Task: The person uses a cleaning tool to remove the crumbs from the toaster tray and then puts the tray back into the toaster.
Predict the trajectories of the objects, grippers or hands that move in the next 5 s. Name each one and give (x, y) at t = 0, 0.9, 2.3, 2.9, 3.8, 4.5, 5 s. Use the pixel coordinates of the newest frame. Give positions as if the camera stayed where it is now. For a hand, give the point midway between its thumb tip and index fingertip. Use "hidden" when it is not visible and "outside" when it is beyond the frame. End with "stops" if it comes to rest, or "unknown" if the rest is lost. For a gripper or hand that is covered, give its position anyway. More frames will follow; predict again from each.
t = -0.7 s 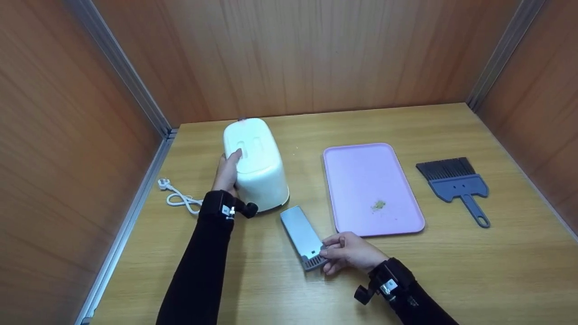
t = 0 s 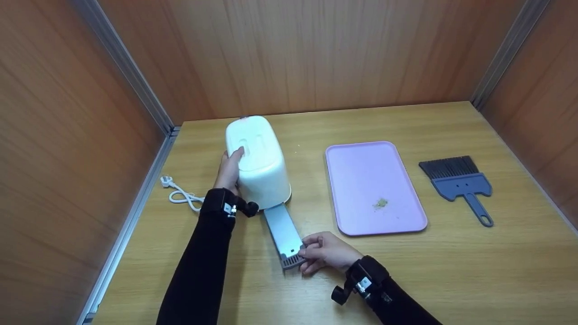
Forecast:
gray metal toaster crumb tray: (284, 235) (277, 228) (274, 218) (272, 215) (271, 214) stops
right hand: (293, 252) (283, 244) (276, 220) (275, 214) (274, 209) stops

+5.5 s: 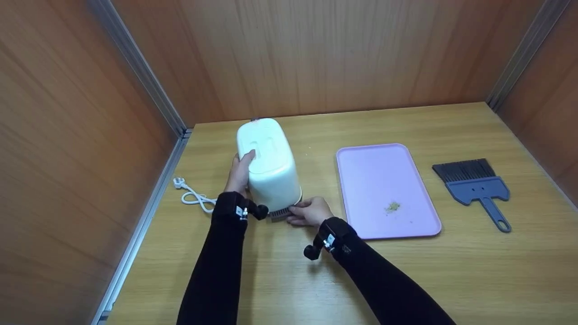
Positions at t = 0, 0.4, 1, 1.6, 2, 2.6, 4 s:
right hand: (286, 210) (298, 192) (288, 193) (289, 194) (289, 192) (287, 194) (287, 197)

